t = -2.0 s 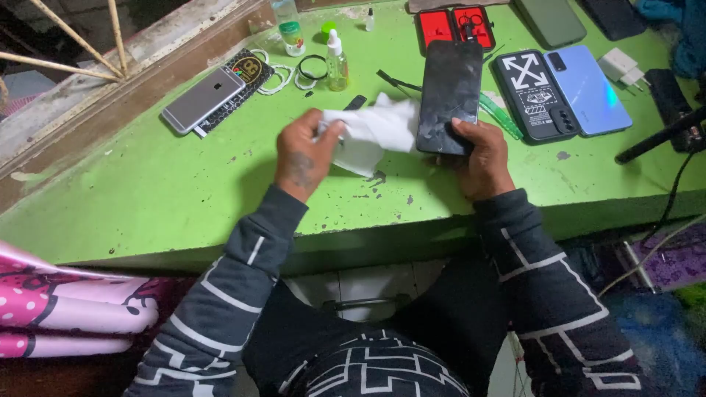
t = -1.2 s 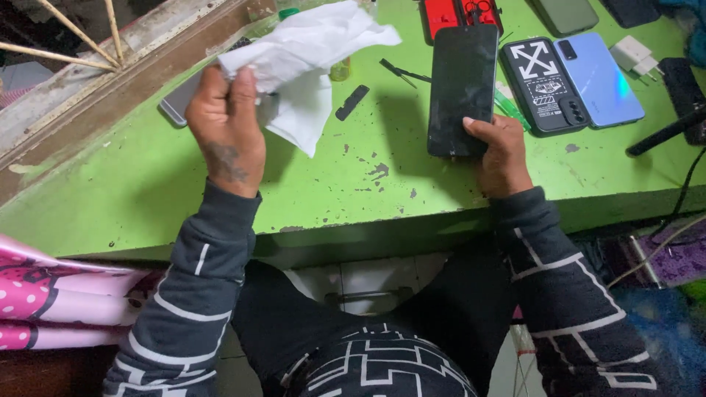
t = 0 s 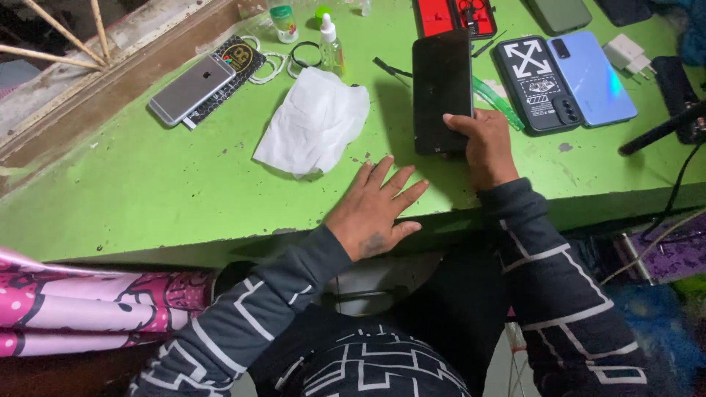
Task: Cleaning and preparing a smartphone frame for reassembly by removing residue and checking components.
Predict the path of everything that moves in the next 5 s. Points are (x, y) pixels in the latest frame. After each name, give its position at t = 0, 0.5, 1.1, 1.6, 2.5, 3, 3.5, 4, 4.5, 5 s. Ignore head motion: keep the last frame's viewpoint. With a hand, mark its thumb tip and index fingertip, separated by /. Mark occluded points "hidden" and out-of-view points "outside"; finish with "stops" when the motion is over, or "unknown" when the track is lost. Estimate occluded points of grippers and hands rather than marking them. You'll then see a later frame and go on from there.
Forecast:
dark smartphone: (442, 92) (450, 77) (458, 77) (461, 80) (450, 78) (451, 78) (460, 73) (451, 78) stops
small black screwdriver: (393, 69) (393, 69) (393, 69) (400, 76) (395, 93) (398, 87) stops
left hand: (420, 227)/(427, 183) (431, 191)/(433, 164) (423, 156)/(412, 117) (398, 130)/(424, 85) (399, 156)/(395, 127) (408, 156)/(407, 125) (392, 110)/(402, 68) (365, 113)/(378, 102) (381, 126)/(381, 120) (388, 116)/(386, 115)
right hand: (450, 114)/(455, 124) (454, 103)/(463, 106) (471, 103)/(468, 100) (460, 103)/(463, 100) (455, 103)/(454, 111) (457, 104)/(458, 108) (468, 100)/(463, 108) (458, 104)/(457, 109) (452, 104)/(451, 108) (450, 104)/(451, 112)

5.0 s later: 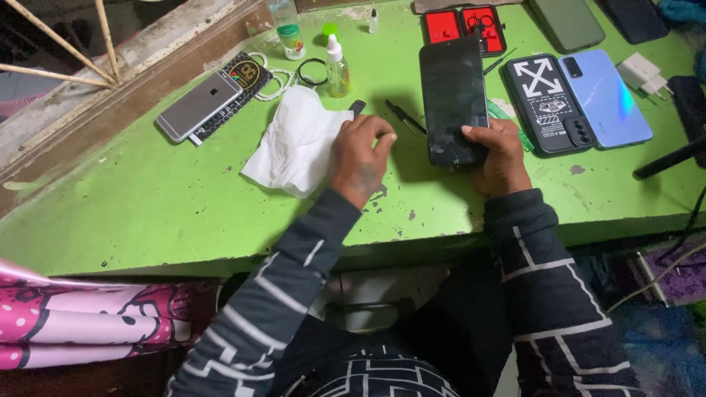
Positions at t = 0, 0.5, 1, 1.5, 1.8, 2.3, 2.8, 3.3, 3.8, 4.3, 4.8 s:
white tissue: (292, 143) (341, 146) (392, 168) (379, 176) (374, 146) stops
dark smartphone: (455, 103) (440, 109) (457, 101) (427, 138) (395, 144) (377, 148) (370, 168) (369, 171) (371, 171) (371, 159) (374, 150)
dark purple phone back cover: hidden hidden hidden hidden hidden (377, 148) (369, 167) (369, 171) (371, 171) (371, 159) (375, 148)
left hand: (393, 135)/(391, 133) (326, 132)/(327, 129) (371, 136)/(371, 130) (370, 180)/(369, 182) (358, 181)/(356, 182) (358, 181)/(354, 172) (330, 190)/(329, 193) (318, 154)/(316, 152) (313, 150)/(316, 148) (286, 146)/(283, 131) (401, 161)/(322, 121)
right hand: (456, 126)/(457, 133) (447, 136)/(454, 142) (457, 127)/(457, 133) (445, 164)/(461, 180) (425, 162)/(431, 173) (405, 166)/(411, 161) (405, 182)/(391, 162) (408, 190)/(387, 165) (410, 188)/(389, 163) (409, 176)/(395, 158) (404, 169)/(397, 158)

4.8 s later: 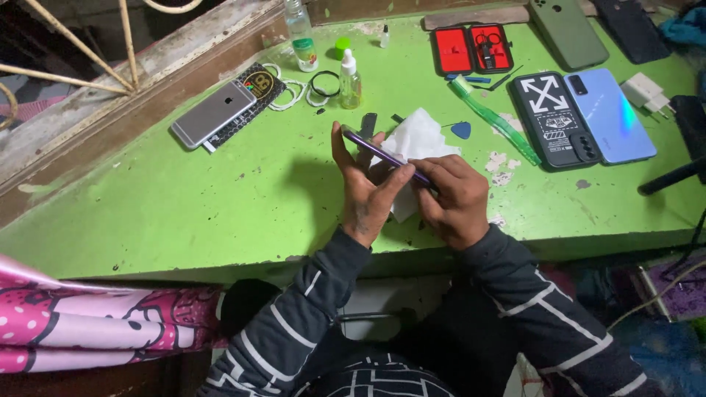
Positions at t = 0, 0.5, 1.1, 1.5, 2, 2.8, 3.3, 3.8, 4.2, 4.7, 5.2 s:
dark smartphone: (388, 158) (379, 157) (383, 159) (385, 153) (384, 147) (377, 140) (377, 140) (375, 141) (371, 144) (359, 158) (358, 156)
dark purple phone back cover: (389, 157) (380, 156) (385, 158) (387, 152) (385, 146) (381, 138) (381, 139) (379, 138) (382, 136) (388, 131) (404, 125)
left hand: (415, 169)/(336, 129) (391, 158)/(329, 129) (399, 162)/(337, 122) (409, 170)/(344, 122) (413, 174)/(344, 118) (412, 169)/(341, 117) (409, 170)/(340, 116) (401, 171)/(339, 118) (401, 178)/(341, 117) (382, 178)/(363, 135) (371, 167)/(354, 132)
right hand: (417, 177)/(410, 166) (422, 190)/(408, 170) (424, 205)/(410, 177) (428, 201)/(414, 174) (428, 186)/(412, 168) (415, 180)/(395, 155) (413, 184)/(391, 155) (413, 179)/(390, 152) (419, 175)/(395, 139) (435, 164)/(417, 131) (450, 162)/(432, 128)

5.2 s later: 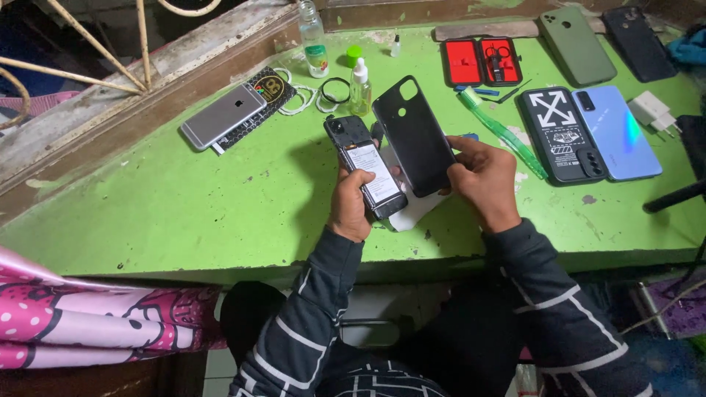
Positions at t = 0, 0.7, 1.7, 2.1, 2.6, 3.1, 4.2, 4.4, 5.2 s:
dark smartphone: (365, 164) (364, 168) (363, 169) (363, 169) (362, 168) (362, 167) (398, 159) (398, 170) (384, 197)
dark purple phone back cover: (414, 136) (418, 131) (425, 115) (422, 122) stops
left hand: (378, 176)/(362, 140) (382, 166)/(365, 135) (364, 163)/(365, 136) (363, 162)/(366, 136) (364, 163)/(368, 134) (362, 161)/(366, 133) (348, 180)/(322, 144) (325, 179)/(289, 144) (290, 160)/(269, 127)
right hand: (458, 174)/(440, 140) (458, 171)/(444, 134) (463, 152)/(456, 114) (459, 148)/(461, 124) (406, 194)/(404, 205) (406, 190)/(405, 202) (437, 169)/(438, 176) (435, 178)/(435, 183) (420, 191)/(418, 197)

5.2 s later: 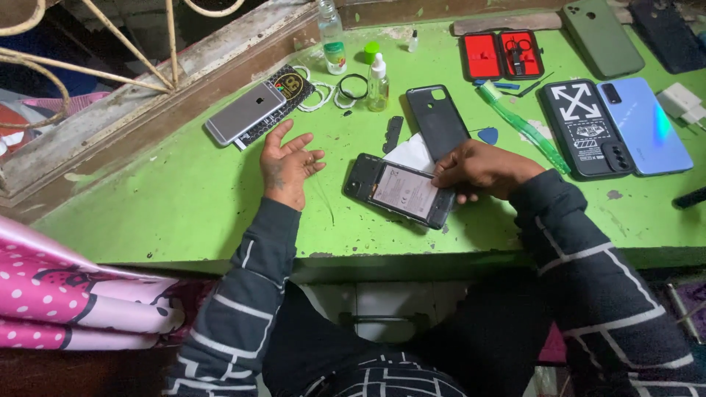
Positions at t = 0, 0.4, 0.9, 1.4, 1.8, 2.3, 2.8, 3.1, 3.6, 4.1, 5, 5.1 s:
dark purple phone back cover: (439, 121) (439, 121) (439, 121) (439, 121) (439, 121) (439, 121) (439, 121) (439, 121) (439, 121) (439, 121) (430, 105) (427, 104)
left hand: (307, 155)/(287, 123) (309, 142)/(305, 115) (344, 158)/(353, 143) (375, 159)/(381, 149) (429, 166)/(434, 149) (441, 149)/(441, 143) (415, 134)/(431, 129) (392, 114)/(413, 113) (398, 126)/(409, 130) (414, 152)/(412, 144) (412, 152)/(424, 123) (411, 150)/(422, 122)
right hand: (435, 185)/(433, 191) (444, 182)/(439, 184) (449, 167)/(445, 159) (499, 138)/(490, 126) (504, 166)/(502, 154) (497, 164)/(498, 161) (481, 177)/(482, 164) (475, 176)/(477, 168) (474, 168)/(475, 166) (461, 172)/(465, 173) (435, 120)/(443, 89) (425, 123)/(432, 90)

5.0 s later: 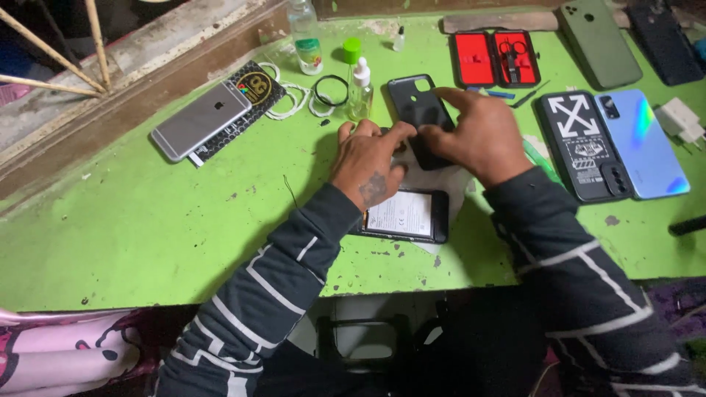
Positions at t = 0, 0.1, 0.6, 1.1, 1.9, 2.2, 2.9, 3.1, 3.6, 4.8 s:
dark purple phone back cover: (421, 117) (418, 115) (416, 120) (429, 95) (426, 100) (442, 106) stops
small black screwdriver: hidden hidden hidden hidden hidden (486, 56) (502, 158) (487, 165) (480, 182) (475, 189)
left hand: (400, 168)/(413, 136) (399, 166)/(411, 134) (401, 166)/(415, 122) (403, 170)/(418, 119) (405, 160)/(419, 141) (418, 186)/(422, 172) (438, 212)/(439, 201) (433, 216)/(439, 204) (441, 228)/(436, 205) (439, 225)/(437, 203)
right hand: (426, 134)/(434, 98) (414, 135)/(421, 97) (429, 129)/(429, 76) (433, 129)/(432, 70) (417, 132)/(414, 125) (482, 65)/(491, 61) (493, 167)/(517, 118) (483, 176)/(494, 143) (476, 187)/(488, 159) (467, 199)/(479, 174)

